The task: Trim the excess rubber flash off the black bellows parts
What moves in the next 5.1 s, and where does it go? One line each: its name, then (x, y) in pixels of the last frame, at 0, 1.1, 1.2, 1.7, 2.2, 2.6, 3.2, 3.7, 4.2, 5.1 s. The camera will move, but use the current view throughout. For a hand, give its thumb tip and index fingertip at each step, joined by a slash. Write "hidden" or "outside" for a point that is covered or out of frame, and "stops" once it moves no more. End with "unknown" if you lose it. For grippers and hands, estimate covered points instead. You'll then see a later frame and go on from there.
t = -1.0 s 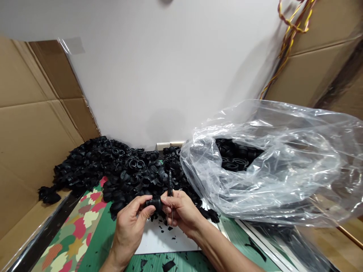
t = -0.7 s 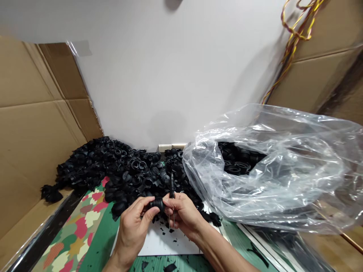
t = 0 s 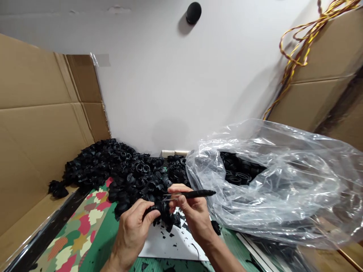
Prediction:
black-handled trimming tool: (193, 194) (274, 157) (254, 164) (198, 178) (192, 186) (190, 185) (186, 188) (192, 189) (197, 185) (170, 195)
black rubber bellows: hidden hidden hidden hidden (162, 204) (155, 191) (158, 194) (154, 202) (147, 205) (154, 207)
clump of untrimmed rubber bellows: hidden (151, 185) (150, 187) (138, 165) (115, 200) stops
left hand: (157, 208)/(156, 208) (159, 176)/(158, 183) (153, 169)/(153, 176) (127, 146)/(129, 151) (160, 208)/(165, 204) (160, 192)/(155, 191) (156, 204)/(161, 194) (162, 206)/(162, 193) (153, 206)/(150, 195) (159, 203)/(157, 202)
right hand: (179, 194)/(171, 192) (250, 156)/(243, 158) (235, 164)/(228, 167) (187, 180)/(185, 195) (181, 190)/(182, 198) (179, 193)/(179, 197) (174, 196)/(176, 200) (180, 194)/(176, 191) (183, 188)/(180, 196) (158, 204)/(161, 205)

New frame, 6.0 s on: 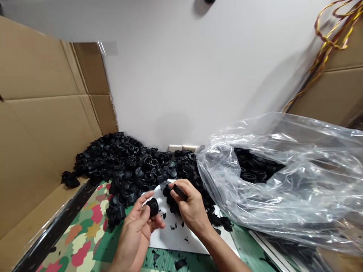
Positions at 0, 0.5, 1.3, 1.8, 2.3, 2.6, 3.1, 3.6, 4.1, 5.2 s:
black-handled trimming tool: (179, 192) (171, 217) (180, 202) (180, 200) (181, 199) (182, 203) (186, 199) (186, 195) (190, 147) (151, 149)
black rubber bellows: (151, 207) (163, 204) (170, 208) (153, 212) (163, 204) (169, 206) (170, 202) (171, 200) (178, 148) (200, 143)
clump of untrimmed rubber bellows: (125, 193) (125, 193) (125, 193) (125, 193) (125, 193) (125, 193) (125, 193) (125, 193) (125, 193) (133, 184)
left hand: (154, 203)/(152, 194) (158, 197)/(162, 199) (175, 210)/(171, 213) (151, 207)/(151, 204) (162, 205)/(160, 195) (171, 213)/(168, 195) (170, 208)/(165, 198) (171, 210)/(165, 199) (151, 194)/(149, 192) (119, 173)/(117, 173)
right hand: (172, 191)/(168, 191) (167, 207)/(163, 199) (178, 190)/(177, 202) (203, 187)/(193, 184) (172, 203)/(174, 210) (173, 209)/(177, 214) (176, 210)/(178, 209) (172, 206)/(176, 209) (179, 148)/(176, 149) (148, 151)/(150, 149)

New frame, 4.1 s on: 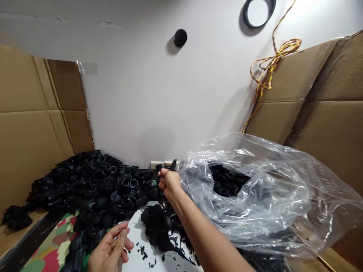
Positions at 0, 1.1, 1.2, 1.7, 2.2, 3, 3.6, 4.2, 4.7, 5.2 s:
black-handled trimming tool: (172, 167) (133, 170) (131, 169) (119, 186) (121, 177) hidden hidden hidden hidden (170, 199)
black rubber bellows: (160, 169) (181, 163) (181, 163) (181, 163) (181, 163) (181, 163) (181, 163) (181, 163) (181, 163) hidden
black rubber bellows: hidden hidden hidden hidden hidden hidden hidden (160, 223) (159, 223) (152, 223)
clump of untrimmed rubber bellows: (96, 223) (110, 213) (111, 211) (109, 217) (108, 212) (94, 225) stops
heap of black rubber scraps: (167, 186) (167, 186) (167, 186) (167, 186) (167, 186) (168, 184) (171, 180) (173, 177) stops
left hand: (128, 228)/(127, 225) (92, 202)/(90, 203) (95, 201)/(93, 202) (97, 204)/(88, 209) (92, 204)/(83, 206) (155, 203)/(155, 208) (152, 203)/(151, 208) (156, 204)/(156, 205) (154, 230)/(157, 232) (146, 226)/(154, 222)
right hand: (162, 168)/(159, 170) (130, 172)/(133, 169) (128, 174)/(130, 171) (119, 192)/(115, 194) (124, 193)/(117, 182) (167, 202)/(164, 188) unknown

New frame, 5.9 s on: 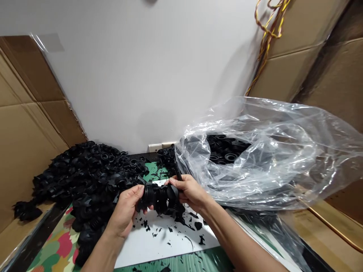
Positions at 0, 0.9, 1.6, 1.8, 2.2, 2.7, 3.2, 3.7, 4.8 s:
black-handled trimming tool: (178, 173) (179, 178) (194, 170) (189, 178) (178, 184) (175, 185) (175, 184) (176, 190) (163, 191)
black rubber bellows: (147, 196) (145, 199) (146, 201) (148, 199) (148, 197) (151, 198) (139, 226) (144, 213) (154, 203)
black rubber bellows: (167, 198) (166, 197) (170, 196) (164, 202) hidden hidden hidden (162, 222) (162, 222)
left hand: (150, 185)/(150, 194) (153, 199)/(147, 189) (148, 187)/(147, 193) (148, 188)/(148, 187) (148, 189)/(146, 188) (160, 198)/(155, 193) (141, 215)/(141, 212) (148, 212)/(145, 203) (155, 197)/(151, 195)
right hand: (167, 179)/(168, 185) (166, 179)/(165, 186) (182, 170)/(172, 186) (178, 171)/(174, 183) (160, 187)/(160, 187) (160, 188)/(159, 193) (169, 184)/(169, 191) (155, 196)/(156, 199) (158, 194)/(160, 203)

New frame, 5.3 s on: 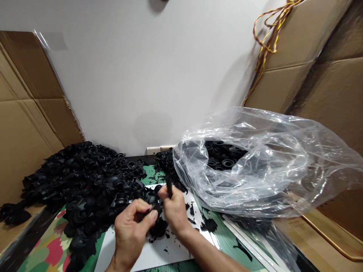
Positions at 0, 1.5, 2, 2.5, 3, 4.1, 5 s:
black-handled trimming tool: (169, 187) (182, 182) (172, 192) (161, 212) (171, 193) (162, 205) (174, 189)
black rubber bellows: (149, 214) (151, 214) (150, 207) (149, 208) (148, 213) (149, 197) (140, 200)
left hand: (158, 214)/(151, 218) (158, 216)/(152, 211) (157, 212)/(150, 202) (156, 211)/(152, 200) (156, 212)/(151, 204) (145, 196)/(149, 195) (136, 194)/(146, 194)
right hand: (167, 186)/(167, 195) (174, 181)/(173, 189) (165, 194)/(162, 196) (166, 206)/(156, 206) (173, 196)/(171, 196) (151, 204)/(151, 206) (165, 188)/(161, 189)

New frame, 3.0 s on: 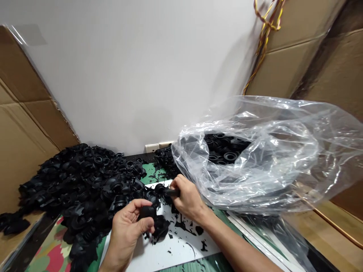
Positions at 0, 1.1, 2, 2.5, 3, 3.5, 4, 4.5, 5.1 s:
black-handled trimming tool: (171, 193) (161, 207) (174, 189) (166, 201) (177, 187) (171, 193) (177, 183) (176, 192) (176, 195)
black rubber bellows: (147, 216) (148, 199) (138, 203) (143, 202) (147, 204) (157, 208) (148, 209) (143, 208) (154, 204)
left hand: (155, 215)/(150, 205) (143, 199)/(148, 196) (133, 197)/(145, 196) (137, 195)/(142, 193) (149, 200)/(147, 196) (158, 207)/(156, 213) (144, 210)/(150, 220) (140, 203)/(146, 202) (162, 215)/(155, 196)
right hand: (173, 195)/(171, 196) (150, 207)/(149, 209) (164, 188)/(160, 189) (151, 205)/(153, 203) (160, 187)/(157, 193) (156, 192)/(160, 202) (173, 177)/(174, 186) (166, 190)/(165, 192) (161, 193)/(160, 200)

